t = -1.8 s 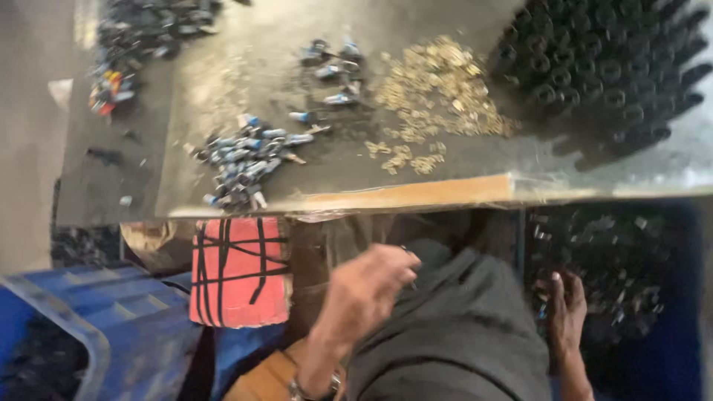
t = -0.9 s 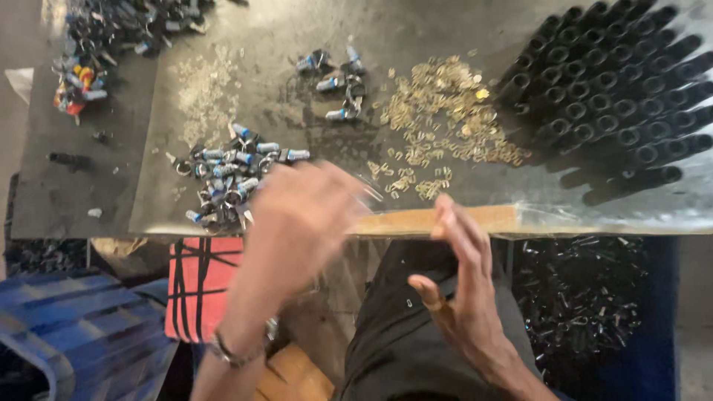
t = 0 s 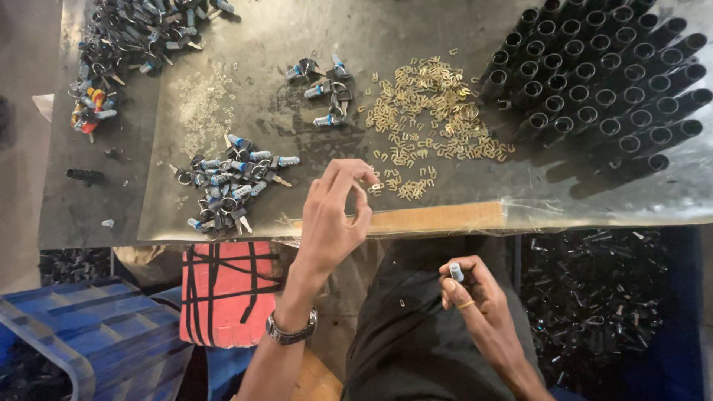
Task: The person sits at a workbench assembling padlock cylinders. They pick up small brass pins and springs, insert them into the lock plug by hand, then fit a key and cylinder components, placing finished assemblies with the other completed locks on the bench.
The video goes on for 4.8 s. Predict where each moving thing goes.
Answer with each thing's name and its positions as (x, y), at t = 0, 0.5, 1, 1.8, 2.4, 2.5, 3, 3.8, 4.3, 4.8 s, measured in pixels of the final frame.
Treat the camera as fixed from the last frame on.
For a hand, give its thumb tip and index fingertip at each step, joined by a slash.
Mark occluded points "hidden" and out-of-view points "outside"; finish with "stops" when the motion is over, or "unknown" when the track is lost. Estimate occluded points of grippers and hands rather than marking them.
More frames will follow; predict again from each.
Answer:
grey and blue lock plug with keys: (456, 274) (459, 277) (465, 265) (448, 272) (444, 276) (447, 276) (449, 282) (453, 285) (441, 285) (456, 281)
black tubular lock housing: (641, 168) (641, 168) (641, 168) (641, 168) (641, 168) (641, 168) (641, 168) (641, 168) (641, 168) (697, 213)
left hand: (361, 201)/(369, 179) (419, 208)/(432, 194) (430, 238)/(429, 216) (413, 268)/(410, 261) (425, 279)/(428, 271) (428, 280)/(429, 270) (437, 282)/(431, 272) (439, 289)/(437, 278) (437, 284)/(440, 282) (438, 280)/(467, 275)
right hand: (447, 284)/(445, 274) (451, 287)/(449, 279) (470, 273)/(453, 265) (450, 284)/(440, 268) (452, 286)/(446, 288) (453, 286)/(450, 289) (455, 293)/(455, 293) (456, 303)/(459, 298) (602, 234)/(609, 231) (656, 209)/(673, 197)

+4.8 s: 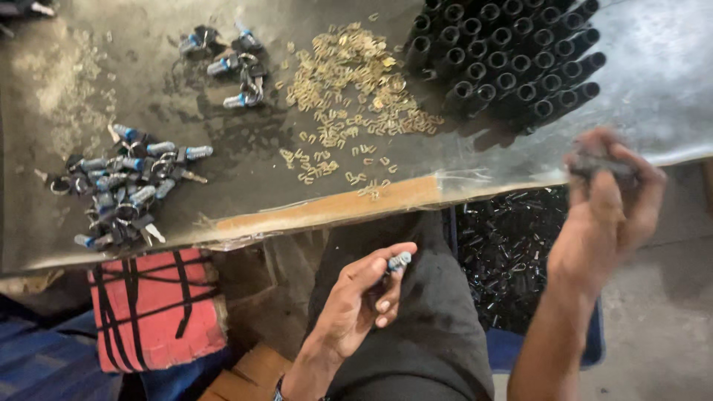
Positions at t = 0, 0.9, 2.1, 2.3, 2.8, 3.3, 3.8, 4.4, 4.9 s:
grey and blue lock plug with keys: (398, 263) (426, 297) hidden hidden hidden hidden hidden hidden hidden
grey and blue lock plug with keys: (196, 153) (196, 153) (210, 168) (371, 252) (431, 258) (419, 267) (417, 271) (414, 275) (416, 295)
black tubular lock housing: (604, 169) (454, 297) hidden hidden hidden hidden hidden hidden hidden
left hand: (379, 265)/(407, 254) (411, 302)/(407, 323) (225, 176)/(216, 158) (362, 257)/(352, 233) (367, 222)/(370, 210) (386, 271)/(385, 250) (393, 279)/(393, 261) (399, 281)/(393, 273) (418, 301)/(418, 277)
right hand: (571, 169)/(584, 156) (472, 282)/(464, 286) (429, 272)/(429, 246) (373, 265)/(383, 227) (431, 265)/(408, 260) (437, 263)/(403, 265) (417, 285)/(419, 269) (417, 291)/(418, 277) (420, 305)/(432, 265)

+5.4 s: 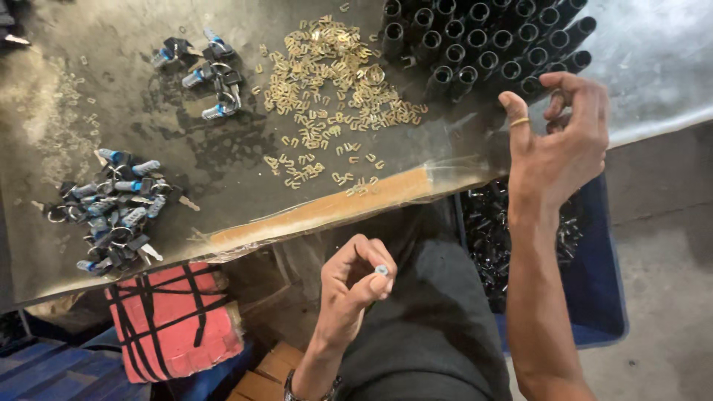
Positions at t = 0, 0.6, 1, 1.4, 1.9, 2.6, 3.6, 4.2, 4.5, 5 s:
grey and blue lock plug with keys: (381, 273) (377, 288) (410, 322) (442, 312) (443, 316) (456, 311) hidden hidden hidden hidden
grey and blue lock plug with keys: hidden hidden hidden hidden hidden hidden (220, 190) (463, 275) (454, 260) (431, 264)
black tubular lock housing: hidden (455, 301) (466, 322) (470, 318) (474, 316) (472, 309) hidden hidden hidden hidden
left hand: (381, 274)/(380, 270) (362, 287)/(389, 272) (390, 313)/(392, 345) (432, 317)/(419, 328) (427, 327)/(412, 325) (448, 322)/(438, 306) (224, 217)/(211, 209) (377, 245)/(365, 224) (382, 221)/(378, 203) (405, 268)/(400, 257)
right hand: (504, 98)/(547, 88) (453, 305)/(441, 286) (490, 309)/(476, 305) (487, 300)/(483, 300) (474, 301)/(480, 302) (471, 284)/(470, 305) (368, 268)/(368, 239) (454, 287)/(454, 266) (446, 272)/(445, 254) (435, 283)/(436, 269)

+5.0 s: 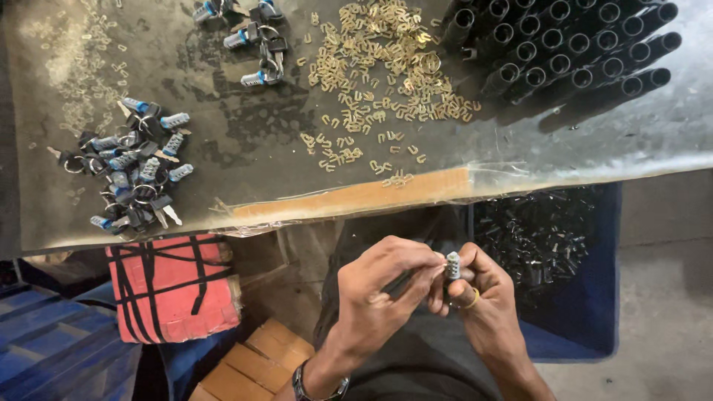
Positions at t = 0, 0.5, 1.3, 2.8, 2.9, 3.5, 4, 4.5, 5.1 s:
grey and blue lock plug with keys: (453, 266) (451, 270) (453, 269) (406, 257) (412, 251) (427, 284) (455, 297) hidden hidden
grey and blue lock plug with keys: (179, 173) (179, 173) (179, 173) (179, 173) (179, 173) (179, 173) (179, 173) (179, 173) (268, 192)
black tubular lock housing: hidden hidden hidden (588, 104) (592, 143) (486, 286) (485, 297) hidden hidden
left hand: (434, 268)/(432, 256) (439, 278)/(437, 269) (439, 276)/(436, 264) (412, 263)/(421, 246) (404, 257)/(423, 241) (405, 283)/(416, 315) (440, 306)/(421, 308) (421, 293)/(413, 271) (270, 204)/(262, 187)
right hand: (457, 286)/(456, 271) (453, 288)/(454, 276) (451, 283)/(455, 276) (561, 112)/(609, 113) (576, 144)/(619, 144) (512, 277)/(503, 266) (495, 280)/(498, 279) (560, 271)/(551, 260) (401, 262)/(415, 223)

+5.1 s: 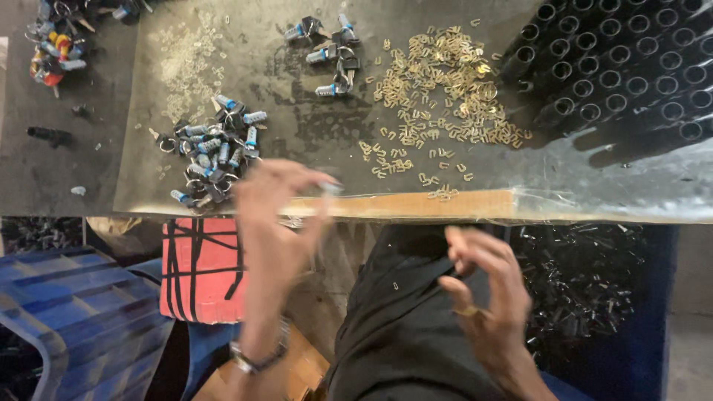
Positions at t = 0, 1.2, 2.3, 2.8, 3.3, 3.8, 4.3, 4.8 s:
grey and blue lock plug with keys: (328, 189) (453, 280) (464, 285) (463, 287) (467, 294) (441, 283) (446, 267) (452, 280)
black tubular lock housing: hidden (699, 132) (699, 132) (699, 132) (699, 132) (699, 132) outside (537, 304)
left hand: (327, 200)/(324, 184) (413, 274)/(418, 262) (441, 282)/(441, 273) (454, 289)/(449, 278) (464, 297)/(467, 279) (441, 283)/(444, 280) (433, 258)/(462, 265) (438, 285)/(436, 320)
right hand: (440, 271)/(458, 238) (456, 290)/(441, 275) (476, 286)/(455, 286) (478, 291)/(465, 293) (482, 299)/(469, 301) outside outside (574, 288)/(542, 294)

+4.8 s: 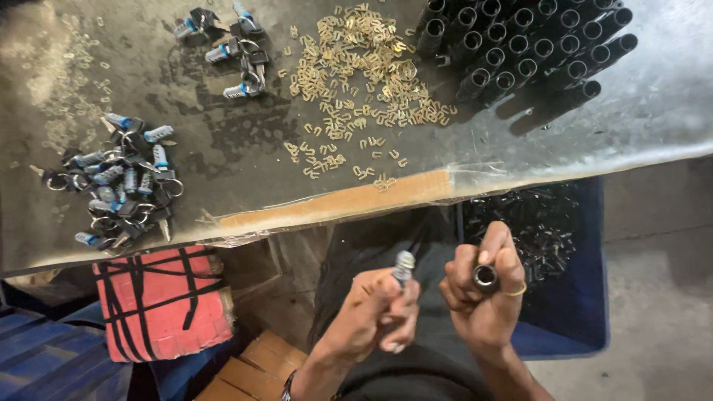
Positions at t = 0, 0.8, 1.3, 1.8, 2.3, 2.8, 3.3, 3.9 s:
grey and blue lock plug with keys: (403, 268) (453, 297) hidden hidden hidden hidden hidden hidden
grey and blue lock plug with keys: (159, 158) (159, 158) (159, 158) (164, 163) (413, 259) (437, 256) (424, 268) (421, 264)
black tubular lock housing: (485, 276) (476, 296) hidden hidden hidden hidden hidden hidden
left hand: (390, 277)/(395, 311) (433, 312)/(421, 311) (341, 253)/(355, 240) (177, 158)/(162, 155) (392, 218)/(382, 179) (397, 244)/(393, 234) (401, 266)/(400, 260) (410, 265)/(404, 257)
right hand: (515, 254)/(490, 263) (478, 269)/(481, 280) (565, 246)/(554, 268) (515, 246)/(509, 238) (400, 264)/(386, 266) (440, 266)/(415, 251) (429, 284)/(425, 273) (427, 274)/(429, 275)

